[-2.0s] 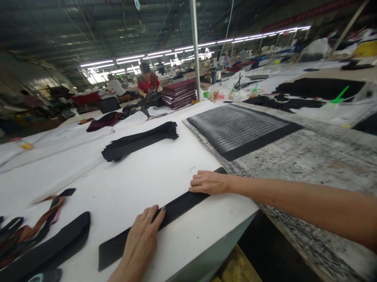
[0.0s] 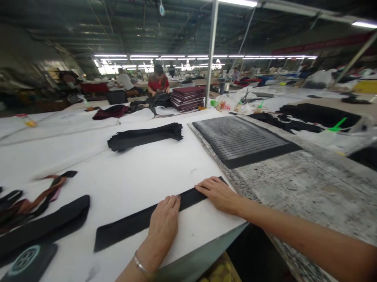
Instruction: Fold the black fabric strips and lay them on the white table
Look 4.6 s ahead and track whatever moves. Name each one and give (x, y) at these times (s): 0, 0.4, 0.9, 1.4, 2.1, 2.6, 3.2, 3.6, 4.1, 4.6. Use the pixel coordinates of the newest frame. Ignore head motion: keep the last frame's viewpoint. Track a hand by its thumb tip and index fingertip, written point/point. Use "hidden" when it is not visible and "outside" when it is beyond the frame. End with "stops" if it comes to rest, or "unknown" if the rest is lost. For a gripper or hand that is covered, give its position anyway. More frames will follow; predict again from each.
black fabric strip: (162, 211) (167, 206) (158, 179) (156, 168) (160, 167) stops
black fabric strip: (264, 155) (264, 155) (264, 155) (270, 151) (279, 186) (201, 217) (195, 221) (194, 220) (190, 220) (193, 218)
left hand: (170, 209)/(180, 195) (125, 225)/(135, 208) (154, 192)/(161, 182) (183, 174)/(185, 166) (213, 188)/(205, 189) (132, 231)/(140, 209) (118, 251)/(132, 230) (117, 242)/(127, 226) (116, 240)/(123, 230) (119, 240)/(127, 227)
right hand: (211, 192)/(197, 187) (205, 189)/(197, 184) (200, 164)/(194, 165) (239, 162)/(236, 162) (216, 196)/(208, 191) (147, 224)/(144, 219) (136, 224)/(134, 223) (138, 222)/(132, 224) (140, 226)/(131, 226) (137, 228)/(131, 226)

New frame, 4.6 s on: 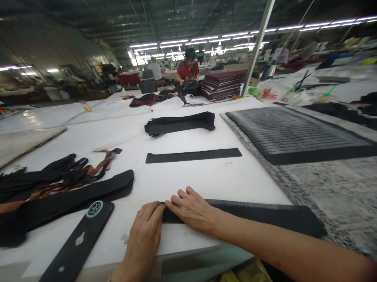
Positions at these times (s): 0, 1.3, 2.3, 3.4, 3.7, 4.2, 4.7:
black fabric strip: (242, 214) (244, 214) (201, 209) (214, 212) (213, 212) (210, 213) (198, 214)
left hand: (161, 215)/(167, 206) (168, 211)/(186, 203) (165, 201)/(180, 195) (201, 210)/(219, 200) (204, 208)/(220, 202) (209, 212)/(228, 202) (207, 217)/(215, 203)
right hand: (176, 208)/(170, 206) (219, 210)/(210, 206) (208, 203)/(205, 202) (257, 209)/(245, 203) (270, 210)/(257, 204) (286, 212)/(266, 206) (251, 213)/(236, 201)

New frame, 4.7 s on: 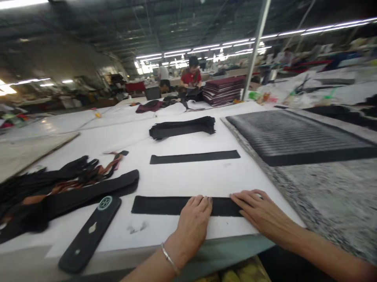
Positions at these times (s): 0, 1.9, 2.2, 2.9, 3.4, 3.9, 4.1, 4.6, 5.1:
black fabric strip: (191, 206) (190, 157) stops
black fabric strip: (321, 157) (331, 152) (309, 180) (231, 194) (232, 194) (230, 193) (228, 196) (230, 195) (223, 195)
left hand: (201, 212)/(209, 199) (188, 165)/(189, 160) unknown
right hand: (241, 207)/(228, 197) (294, 161)/(290, 162) (267, 190)/(261, 182) (184, 199)/(181, 198) (179, 194)/(172, 196) (181, 198)/(174, 196) (180, 195)/(172, 191) (179, 197)/(179, 193) (193, 194)/(189, 194)

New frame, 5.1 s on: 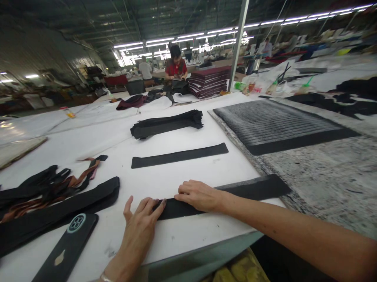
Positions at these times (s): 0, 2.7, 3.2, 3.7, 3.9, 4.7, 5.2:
black fabric strip: (215, 197) (249, 200) (250, 200) (221, 201) (201, 206) (201, 206) (208, 204)
right hand: (183, 199)/(179, 200) (260, 192)/(242, 192) (266, 194)/(247, 194) (260, 194)/(249, 191) (260, 193)/(249, 189) (263, 195)/(253, 190) (268, 195)/(250, 190)

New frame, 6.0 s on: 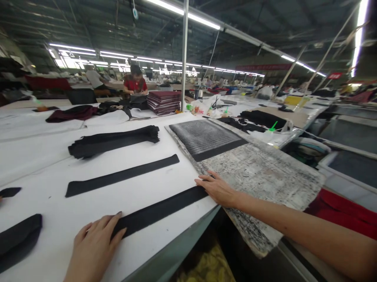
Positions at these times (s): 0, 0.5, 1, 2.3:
black fabric strip: (158, 211) (154, 213) (133, 220) (146, 216)
left hand: (118, 227)/(120, 213) (138, 219)/(149, 209) (167, 200)/(174, 196) (178, 200)/(187, 191)
right hand: (210, 188)/(196, 182) (200, 187)/(196, 187) (188, 193)/(183, 193) (196, 191)/(188, 189)

